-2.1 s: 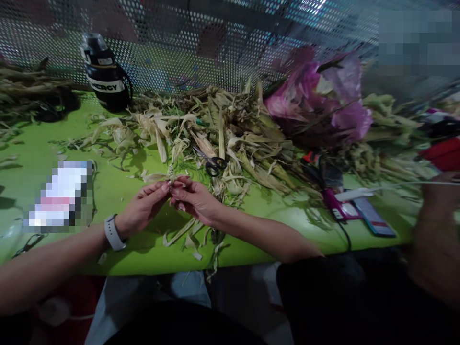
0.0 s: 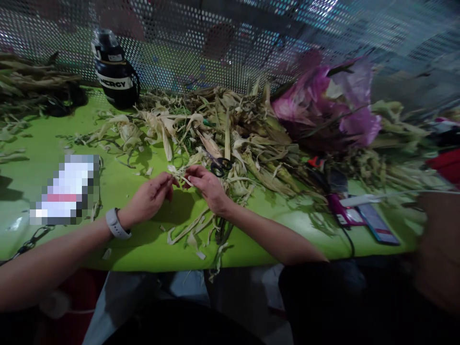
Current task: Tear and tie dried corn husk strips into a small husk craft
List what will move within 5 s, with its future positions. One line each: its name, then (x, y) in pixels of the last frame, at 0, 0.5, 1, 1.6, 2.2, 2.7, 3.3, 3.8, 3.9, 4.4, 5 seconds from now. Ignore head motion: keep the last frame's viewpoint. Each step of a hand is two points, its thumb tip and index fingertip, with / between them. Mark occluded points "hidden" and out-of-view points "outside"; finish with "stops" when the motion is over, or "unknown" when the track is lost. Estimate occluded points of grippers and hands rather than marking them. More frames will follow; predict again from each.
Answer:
small dried corn husk piece: (178, 174) (160, 156) (146, 145) (162, 164) (161, 167) (166, 171) (172, 171) (173, 177) (174, 176) (175, 179) (186, 195)
left hand: (173, 183)/(174, 191) (162, 167)/(167, 169) (147, 153)/(155, 157) (161, 166)/(166, 173) (160, 171)/(164, 172) (165, 171)/(167, 177) (171, 177)/(175, 185) (175, 192)/(176, 197) (174, 191)/(174, 196) (173, 192)/(174, 197) (178, 207)/(185, 214)
right hand: (188, 179)/(184, 171) (214, 147)/(212, 146) (195, 164)/(191, 162) (188, 162)/(187, 164) (165, 196)/(162, 192) (170, 183)/(173, 175) (188, 166)/(190, 170) (180, 174)/(183, 178) (179, 176)/(182, 178) (176, 184)/(182, 187) (185, 182)/(192, 183)

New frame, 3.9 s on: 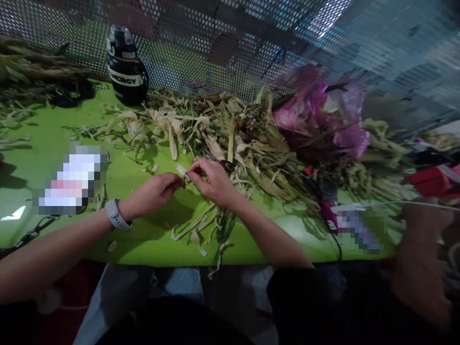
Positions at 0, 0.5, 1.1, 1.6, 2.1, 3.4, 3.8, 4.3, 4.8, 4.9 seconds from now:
small dried corn husk piece: (183, 173) (183, 176) (194, 192) (182, 169) (171, 163) (169, 167) (165, 164) (168, 162) (164, 161) (163, 160)
left hand: (181, 188)/(181, 193) (180, 189)/(181, 194) (185, 204)/(191, 210) (174, 171)/(175, 178) (164, 165)/(163, 174) (161, 173)/(164, 176) (148, 173)/(157, 172) (157, 165)/(162, 168) (157, 160)/(158, 168) (155, 161)/(157, 168)
right hand: (187, 174)/(190, 176) (184, 181)/(189, 185) (195, 179)/(201, 181) (185, 182)/(187, 184) (174, 185)/(168, 187) (178, 178)/(176, 180) (187, 183)/(187, 186) (180, 187)/(176, 175) (170, 174)/(167, 175) (174, 179)/(168, 178)

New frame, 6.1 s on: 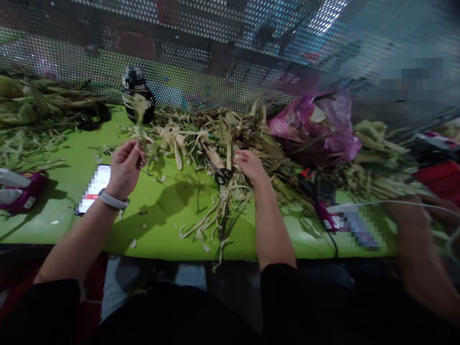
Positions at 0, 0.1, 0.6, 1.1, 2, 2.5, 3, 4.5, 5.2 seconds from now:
small dried corn husk piece: (139, 115) (159, 130) (173, 159) (170, 160) (181, 172) (179, 174) stops
left hand: (142, 144)/(141, 146) (153, 153)/(154, 154) (167, 168)/(169, 172) (166, 167)/(167, 172) (179, 175)/(179, 179) (173, 177)/(178, 178) (170, 179)/(175, 178) (175, 178)/(180, 178) (177, 180)/(177, 183)
right hand: (231, 157)/(231, 154) (228, 157)/(230, 150) (204, 174)/(202, 175) (272, 150)/(268, 149) (181, 181)/(180, 180) (182, 189)/(180, 191) (189, 192)/(185, 193) (176, 186)/(178, 187) (182, 188)/(182, 192)

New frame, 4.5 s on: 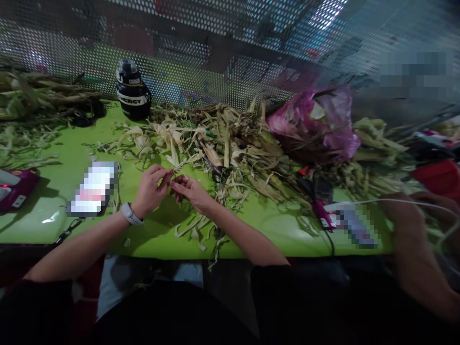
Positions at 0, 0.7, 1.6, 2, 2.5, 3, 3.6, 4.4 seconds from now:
small dried corn husk piece: (173, 176) (175, 174) (184, 186) (183, 187) (180, 183) (179, 183) (180, 190) (178, 195)
left hand: (170, 176)/(175, 176) (172, 178)/(173, 181) (179, 192)/(182, 190) (181, 191)/(179, 196) (178, 189)/(176, 190) (176, 189)/(178, 189) (180, 193)/(182, 192) (183, 191)/(178, 194)
right hand: (171, 184)/(173, 186) (177, 186)/(178, 191) (188, 173)/(188, 184) (187, 174)/(184, 184) (188, 171)/(186, 181) (189, 167)/(188, 176) (188, 169)/(187, 177) (185, 171)/(185, 180)

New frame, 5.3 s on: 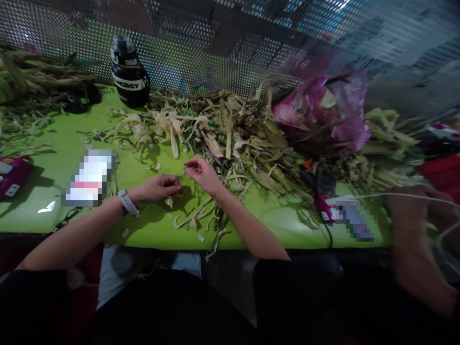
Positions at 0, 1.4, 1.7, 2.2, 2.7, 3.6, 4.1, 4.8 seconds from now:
small dried corn husk piece: (173, 195) (179, 192) (178, 190) (172, 193) (178, 183) (180, 186) (182, 184) (179, 181)
left hand: (182, 189)/(178, 194) (179, 189)/(179, 186) (176, 187)/(178, 183) (171, 190)/(174, 189) (174, 183)/(178, 181) (177, 184)/(180, 182) (177, 180)/(176, 179) (175, 169)/(171, 174)
right hand: (185, 167)/(189, 168) (185, 196)/(178, 186) (183, 191)/(179, 187) (181, 194)/(180, 191) (183, 189)/(179, 184) (187, 182)/(185, 184) (196, 183)/(196, 187) (190, 180)/(189, 182)

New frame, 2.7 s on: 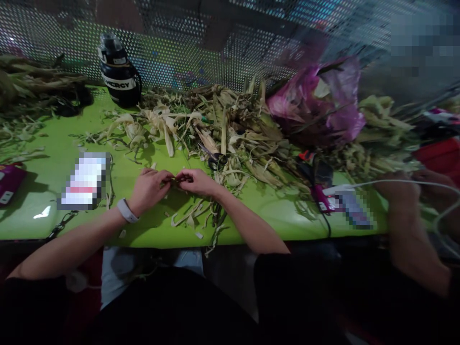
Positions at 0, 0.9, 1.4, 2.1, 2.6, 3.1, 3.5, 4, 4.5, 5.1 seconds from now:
left hand: (170, 183)/(173, 180) (172, 183)/(175, 181) (172, 179)/(171, 178) (169, 169)/(166, 173) (169, 170)/(167, 174) (171, 175)/(165, 180) (171, 172)/(165, 178) (173, 182)/(170, 186) (170, 180)/(170, 175) (169, 178)/(173, 177)
right hand: (179, 188)/(175, 183) (183, 181)/(181, 182) (191, 181)/(192, 185) (184, 178)/(185, 180) (180, 176)/(185, 179) (176, 182)/(183, 185) (175, 181)/(179, 182) (172, 184)/(175, 186) (174, 178)/(179, 179) (171, 183)/(173, 185)

